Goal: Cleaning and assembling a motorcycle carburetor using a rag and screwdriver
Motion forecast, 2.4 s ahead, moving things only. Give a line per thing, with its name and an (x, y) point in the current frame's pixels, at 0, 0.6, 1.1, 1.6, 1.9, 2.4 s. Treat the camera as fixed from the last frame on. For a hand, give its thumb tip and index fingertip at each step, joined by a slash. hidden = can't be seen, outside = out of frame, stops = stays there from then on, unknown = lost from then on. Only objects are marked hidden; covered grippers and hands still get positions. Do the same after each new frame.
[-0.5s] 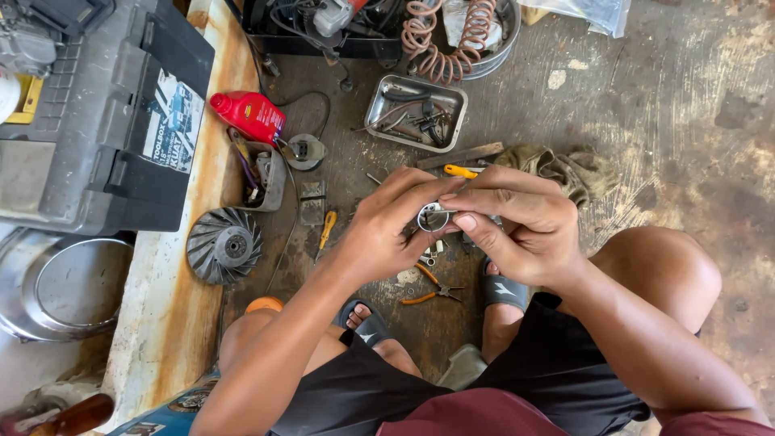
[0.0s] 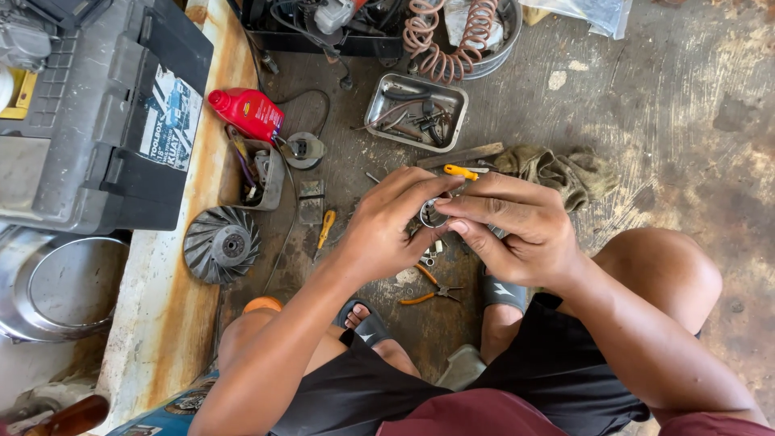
hollow metal carburetor slide: (434, 213) (434, 212) (432, 206) (419, 215) (407, 217) (351, 162)
left hand: (443, 227)/(457, 182) (451, 222)/(456, 181) (459, 224)/(456, 184) (441, 222)/(440, 196) (449, 214)/(443, 197) (382, 155)/(378, 152)
right hand: (456, 224)/(444, 208) (490, 202)/(458, 165) (498, 194)/(463, 152) (485, 199)/(466, 160) (465, 207)/(455, 186) (492, 133)/(483, 144)

